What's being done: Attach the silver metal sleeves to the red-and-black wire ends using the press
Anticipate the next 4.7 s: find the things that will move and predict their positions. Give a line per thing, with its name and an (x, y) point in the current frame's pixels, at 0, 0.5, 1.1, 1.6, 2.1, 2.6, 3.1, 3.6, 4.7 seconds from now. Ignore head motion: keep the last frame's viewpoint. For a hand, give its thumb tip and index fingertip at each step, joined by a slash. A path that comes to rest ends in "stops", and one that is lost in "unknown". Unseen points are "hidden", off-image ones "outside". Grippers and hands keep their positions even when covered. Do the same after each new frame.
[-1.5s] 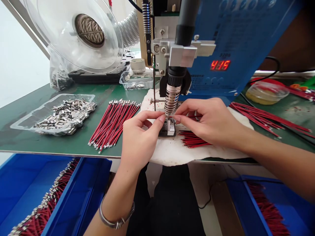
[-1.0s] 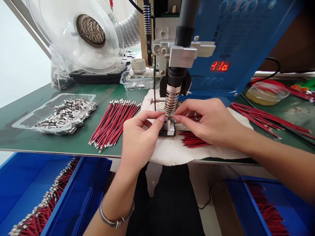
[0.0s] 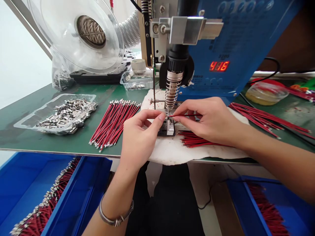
left hand: (166, 115)/(164, 117) (168, 116)/(165, 117) (167, 115)/(165, 117) (169, 117)/(165, 119) (168, 115)/(165, 118) (165, 113)/(162, 117) (167, 116)/(161, 118) (166, 114)/(161, 116) (160, 110)/(161, 122)

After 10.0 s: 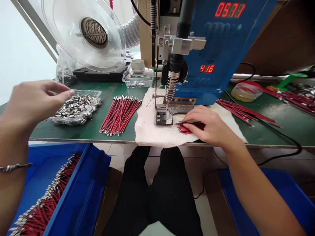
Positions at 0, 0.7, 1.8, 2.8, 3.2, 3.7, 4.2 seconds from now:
silver metal sleeve: hidden hidden (90, 91) (164, 107) stops
left hand: (80, 97)/(75, 96) (89, 105)/(84, 107) (93, 90)/(86, 85) (165, 107)/(161, 107) (164, 105)/(163, 105) (161, 106)/(164, 103) (165, 105)/(164, 107)
right hand: (185, 123)/(183, 125) (187, 121)/(185, 123) (187, 119)/(184, 120) (176, 110)/(178, 111) (171, 110)/(174, 111) stops

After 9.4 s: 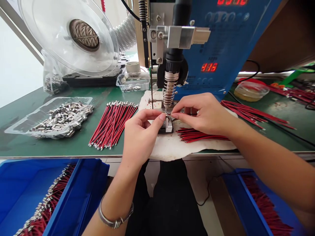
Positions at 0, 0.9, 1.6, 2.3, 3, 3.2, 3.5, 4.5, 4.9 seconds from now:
red-and-black wire: (188, 114) (188, 115) (189, 114) (189, 114) (189, 119) (190, 124) (183, 140) hidden hidden
silver metal sleeve: (166, 115) (164, 115) (164, 116) (165, 116) (168, 112) (172, 113) (154, 112) hidden hidden
red-and-black wire: hidden hidden hidden hidden hidden hidden hidden (191, 125) (187, 114)
left hand: (166, 114)/(163, 116) (162, 111)/(160, 117) (161, 109)/(160, 121) (159, 109)/(160, 122) (156, 110)/(160, 126) (195, 140)/(199, 138) (179, 131)/(182, 137) unknown
right hand: (173, 115)/(173, 118) (174, 116)/(173, 120) (175, 115)/(174, 120) (175, 115)/(174, 118) (180, 116)/(186, 122) (181, 123)/(188, 129) (179, 126)/(179, 131) (183, 125)/(183, 127) (175, 115)/(175, 116)

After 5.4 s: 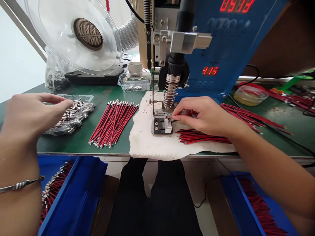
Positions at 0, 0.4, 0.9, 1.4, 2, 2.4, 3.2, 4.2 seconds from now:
silver metal sleeve: (73, 102) (107, 107) (159, 114) (165, 115) stops

